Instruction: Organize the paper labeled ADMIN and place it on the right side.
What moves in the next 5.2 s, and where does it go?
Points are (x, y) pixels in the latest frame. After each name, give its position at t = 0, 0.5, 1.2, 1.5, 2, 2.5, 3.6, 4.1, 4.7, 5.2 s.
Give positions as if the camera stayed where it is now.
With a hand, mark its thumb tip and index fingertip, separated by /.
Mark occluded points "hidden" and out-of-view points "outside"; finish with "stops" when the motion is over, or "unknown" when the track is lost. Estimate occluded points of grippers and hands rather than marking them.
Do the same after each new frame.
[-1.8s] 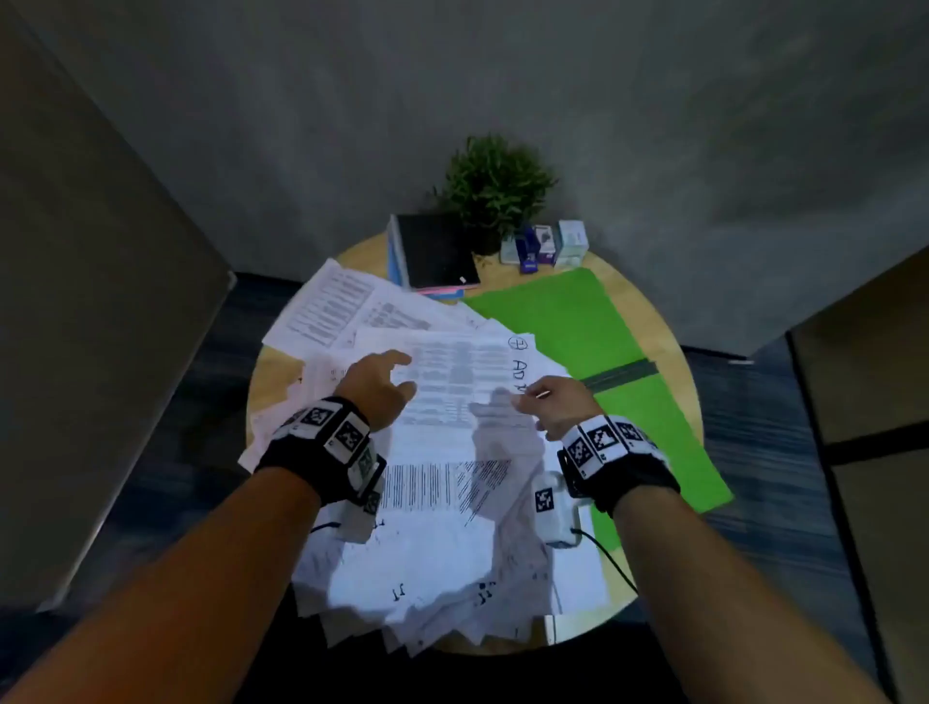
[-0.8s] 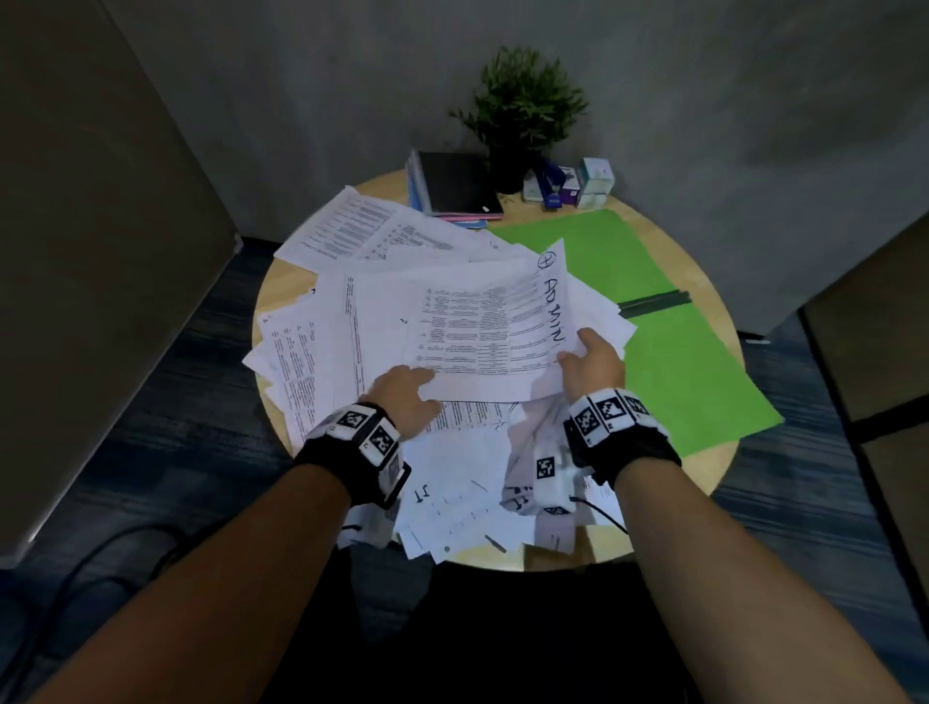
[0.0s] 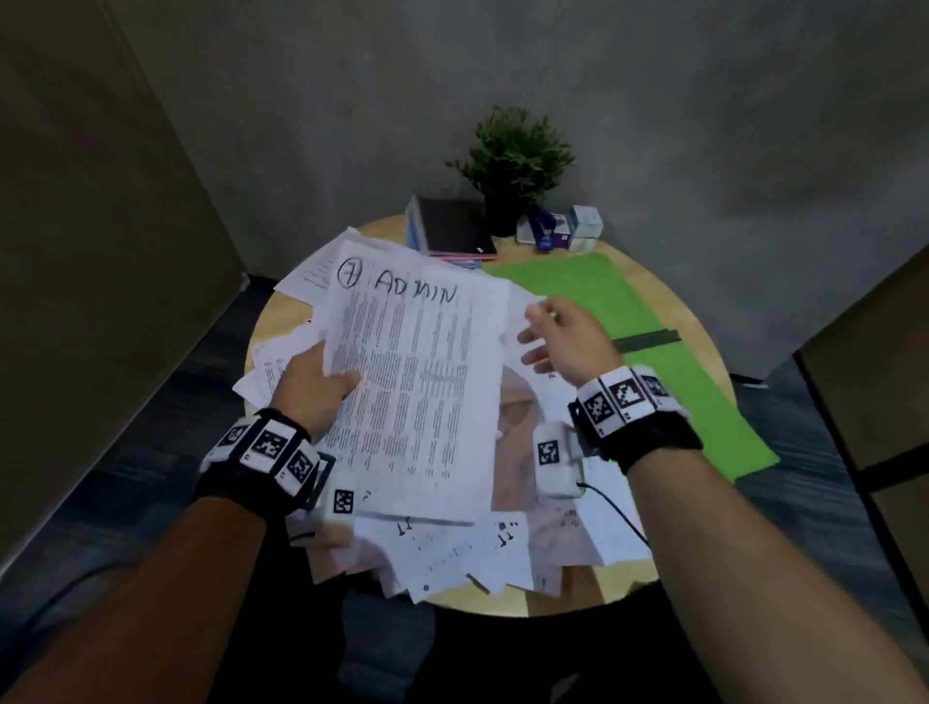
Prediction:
printed papers labeled ADMIN: (411, 380) (376, 365) (403, 364) (428, 328) (368, 381) (346, 392) (416, 392) (324, 360) (345, 360) (326, 334)
left hand: (356, 369)/(353, 349) (322, 375)/(322, 354) (352, 361)/(356, 346) (367, 306)/(373, 285) (309, 366)/(317, 352) (293, 386)/(295, 368) (366, 382)/(365, 362) (268, 362)/(273, 335) (286, 366)/(295, 342) (263, 343)/(268, 321)
right hand: (527, 311)/(525, 320) (477, 383)/(488, 384) (577, 330)/(571, 323) (579, 274)/(571, 277) (483, 331)/(498, 350) (478, 421)/(484, 390) (514, 366)/(496, 361) (496, 408)/(568, 394) (493, 368)/(495, 359) (449, 379)/(448, 386)

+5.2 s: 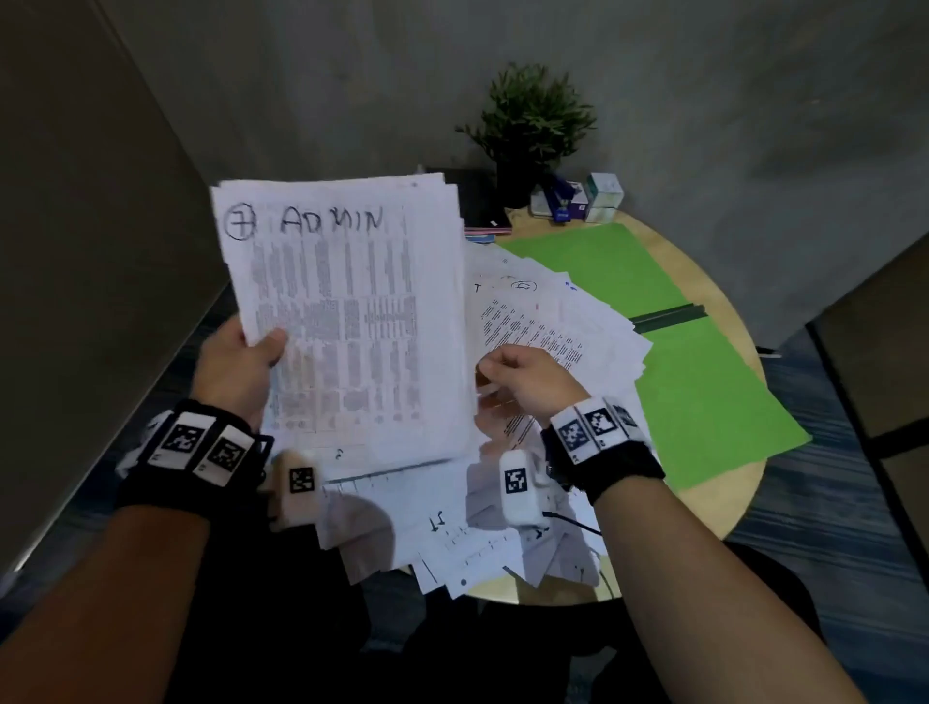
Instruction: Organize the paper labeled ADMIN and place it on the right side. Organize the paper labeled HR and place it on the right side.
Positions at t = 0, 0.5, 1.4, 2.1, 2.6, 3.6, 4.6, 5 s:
printed papers labeled ADMIN: (345, 322) (269, 350) (496, 338) (558, 278) (638, 361) (664, 392) stops
printed papers labeled H.R.: hidden hidden (349, 385) (349, 385) (349, 385) (349, 385) (398, 328) (323, 349)
left hand: (278, 334)/(281, 310) (196, 361)/(206, 338) (434, 333)/(434, 312) (486, 317)/(495, 296) (571, 374)/(566, 314) (371, 353)/(364, 331) (351, 361)/(321, 339) (265, 392)/(264, 336)
right hand: (478, 367)/(479, 375) (470, 391)/(485, 371) (581, 369)/(589, 364) (640, 361)/(649, 337) (726, 393)/(726, 387) (501, 377)/(514, 379) (514, 352)/(505, 345) (466, 395)/(493, 388)

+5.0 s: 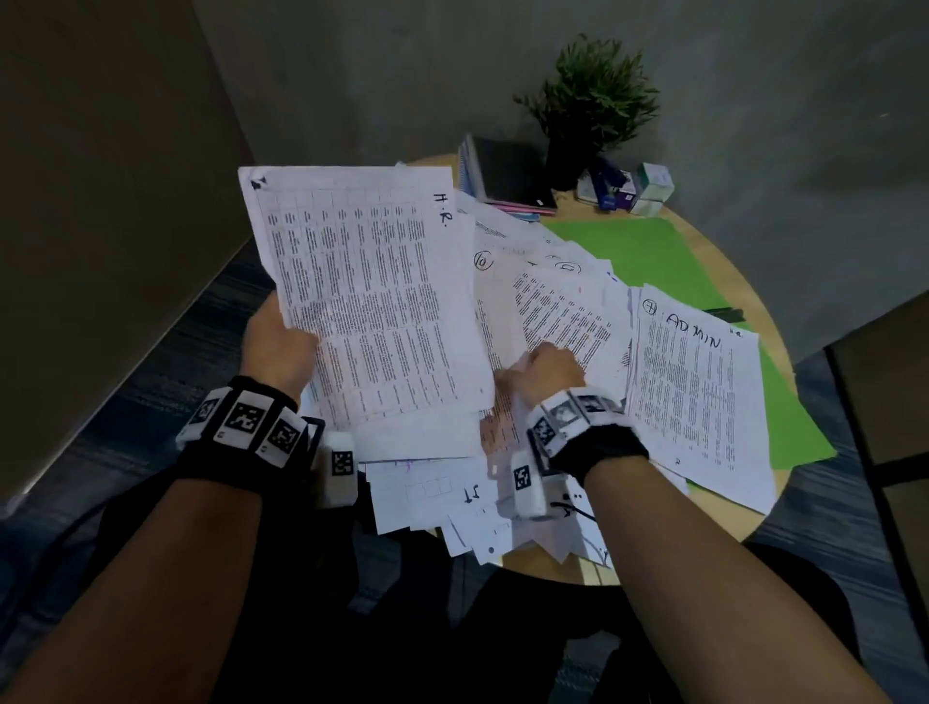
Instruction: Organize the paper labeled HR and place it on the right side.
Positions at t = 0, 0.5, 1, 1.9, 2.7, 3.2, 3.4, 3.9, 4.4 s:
printed papers labeled H.R.: (370, 305) (406, 316) (431, 321) (423, 309) (381, 314) (404, 342) (403, 330) (421, 340) (405, 292)
left hand: (308, 340)/(312, 284) (350, 323)/(346, 295) (374, 328)/(369, 286) (363, 324)/(349, 284) (322, 321)/(318, 279) (349, 341)/(347, 297) (347, 332)/(350, 294) (366, 339)/(351, 294) (350, 290)/(346, 241)
right hand: (506, 369)/(531, 365) (558, 343)/(554, 341) (510, 336)/(499, 311) (536, 317)/(529, 299) (493, 393)/(524, 367) (527, 374)/(528, 374) (543, 350)/(540, 340) (561, 323)/(562, 312) (695, 253)/(687, 242)

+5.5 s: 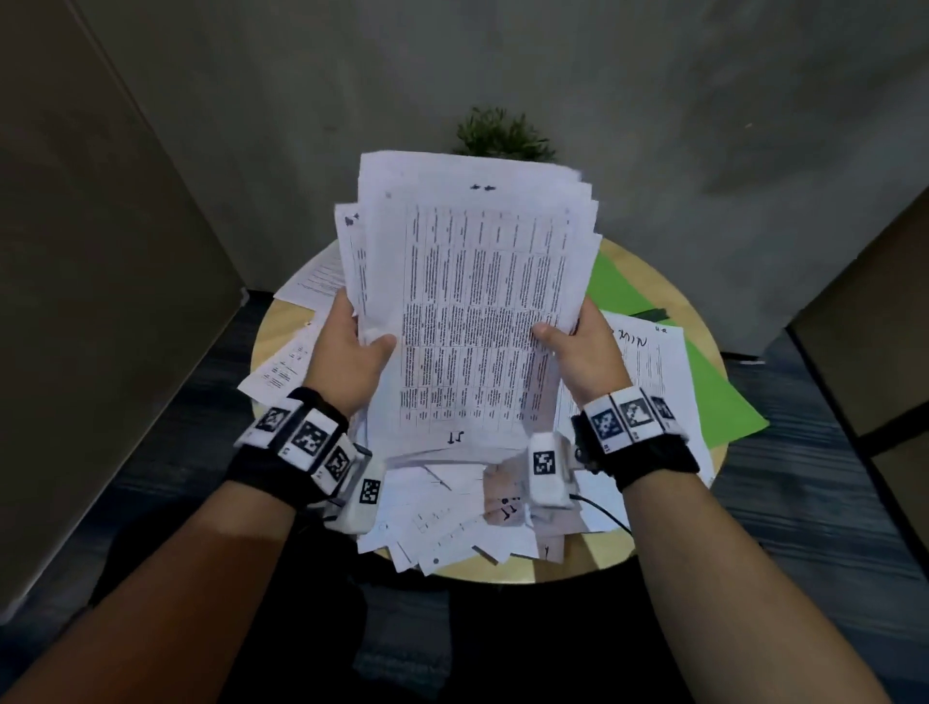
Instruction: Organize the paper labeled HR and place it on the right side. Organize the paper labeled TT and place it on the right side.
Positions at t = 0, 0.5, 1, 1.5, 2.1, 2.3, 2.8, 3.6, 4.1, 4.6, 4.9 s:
printed papers labeled H.R.: (472, 312) (494, 414) (626, 364) (620, 390) (624, 372) (659, 327) (711, 315) (651, 375) (643, 374) stops
left hand: (390, 339)/(377, 285) (433, 400)/(419, 343) (562, 357)/(553, 309) (575, 377)/(557, 341) (584, 396)/(559, 354) (602, 348)/(553, 302) (624, 322)/(621, 285) (607, 376)/(584, 336) (563, 336)/(557, 310) (401, 374)/(394, 354) (401, 371)/(394, 354)
right hand: (533, 324)/(543, 300) (541, 401)/(560, 375) (683, 379)/(692, 371) (656, 410)/(699, 407) (686, 384)/(683, 371) (729, 350)/(732, 327) (741, 347)/(771, 320) (704, 399)/(713, 398) (637, 359)/(648, 359) (493, 394)/(554, 380) (544, 361)/(546, 355)

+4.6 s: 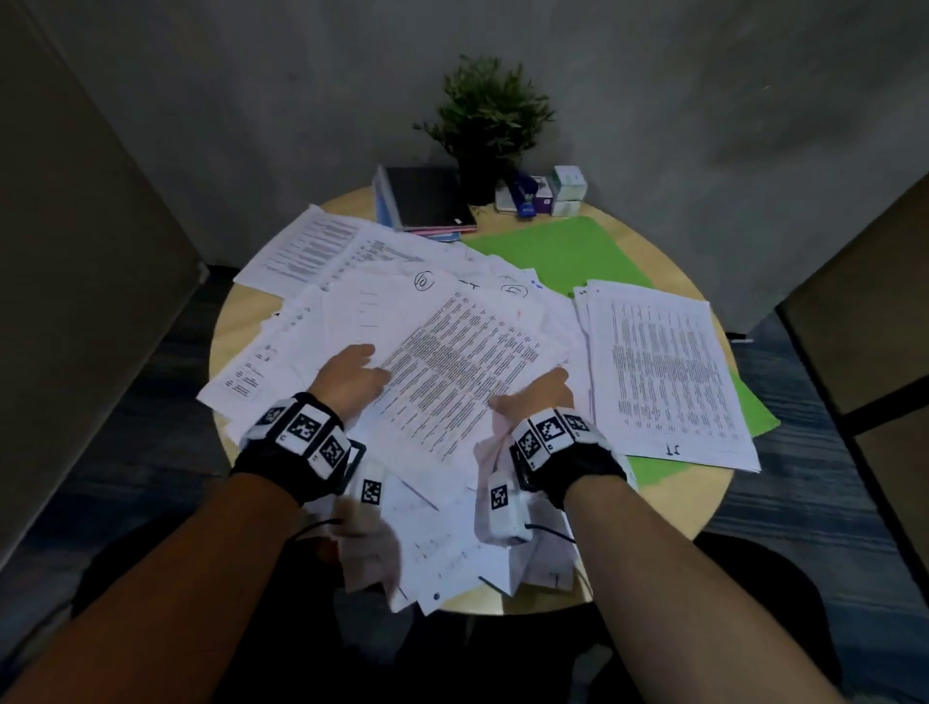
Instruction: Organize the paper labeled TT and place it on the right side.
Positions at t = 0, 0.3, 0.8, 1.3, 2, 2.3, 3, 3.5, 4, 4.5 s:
printed papers labeled TT: (450, 377) (471, 360) (378, 341) (383, 343) (347, 326) (320, 331) (386, 337) (439, 355) (393, 339) (401, 331)
left hand: (388, 378)/(377, 352) (386, 373)/(378, 352) (307, 338)/(311, 315) (318, 349)/(322, 323) (275, 334)/(276, 300) (245, 344)/(250, 306) (320, 336)/(330, 309) (370, 338)/(376, 304) (324, 333)/(331, 306) (335, 324)/(346, 301)
right hand: (491, 397)/(558, 378) (549, 360)/(551, 351) (485, 334)/(510, 349) (537, 364)/(535, 361) (477, 340)/(486, 349) (477, 360)/(543, 352) (597, 325)/(591, 317) (545, 271)/(533, 269) (527, 369)/(582, 347) (569, 279)/(565, 277)

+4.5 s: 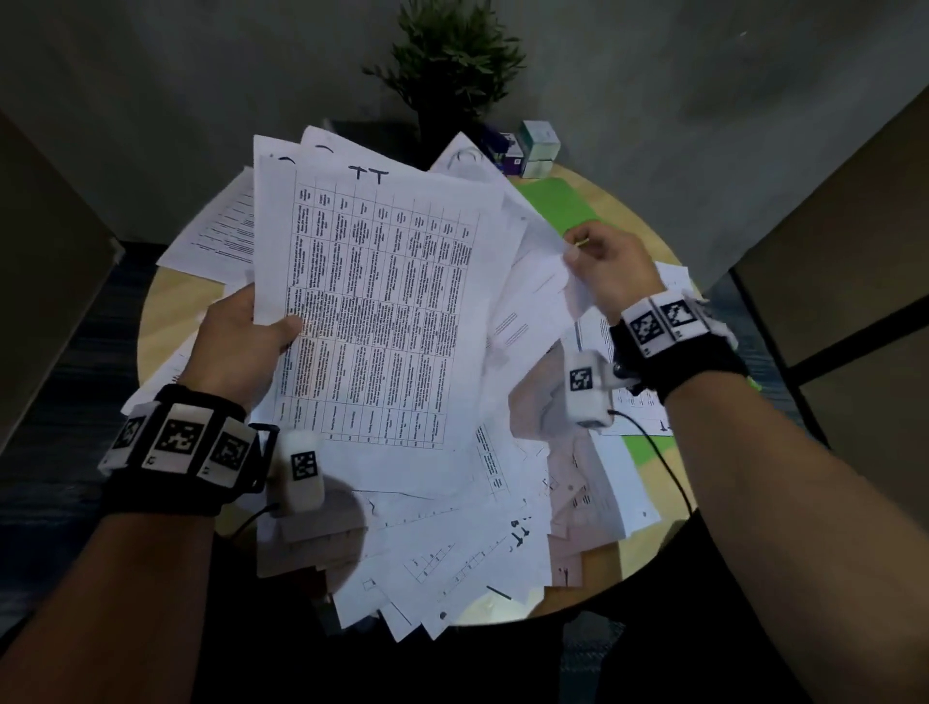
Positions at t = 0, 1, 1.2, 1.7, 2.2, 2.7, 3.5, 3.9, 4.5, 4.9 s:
printed papers labeled TT: (377, 319) (410, 304) (471, 297) (641, 318) (665, 338) (653, 332) stops
printed table sheets without visible label: hidden hidden hidden (427, 365) (427, 365) (427, 365) (422, 339) (369, 325) (302, 315) (334, 307)
left hand: (297, 317)/(308, 287) (343, 337)/(326, 296) (400, 327)/(390, 295) (591, 338)/(589, 304) (646, 323)/(618, 281) (373, 331)/(354, 305) (346, 341)/(312, 286) (282, 328)/(284, 318) (220, 331)/(214, 307) (257, 329)/(253, 294)
right hand: (563, 251)/(561, 250) (509, 318)/(506, 298) (565, 317)/(571, 306) (734, 355)/(724, 338) (704, 330)/(724, 326) (506, 344)/(544, 318) (514, 288)/(520, 289) (514, 258)/(510, 270) (455, 385)/(477, 348) (507, 297)/(510, 309)

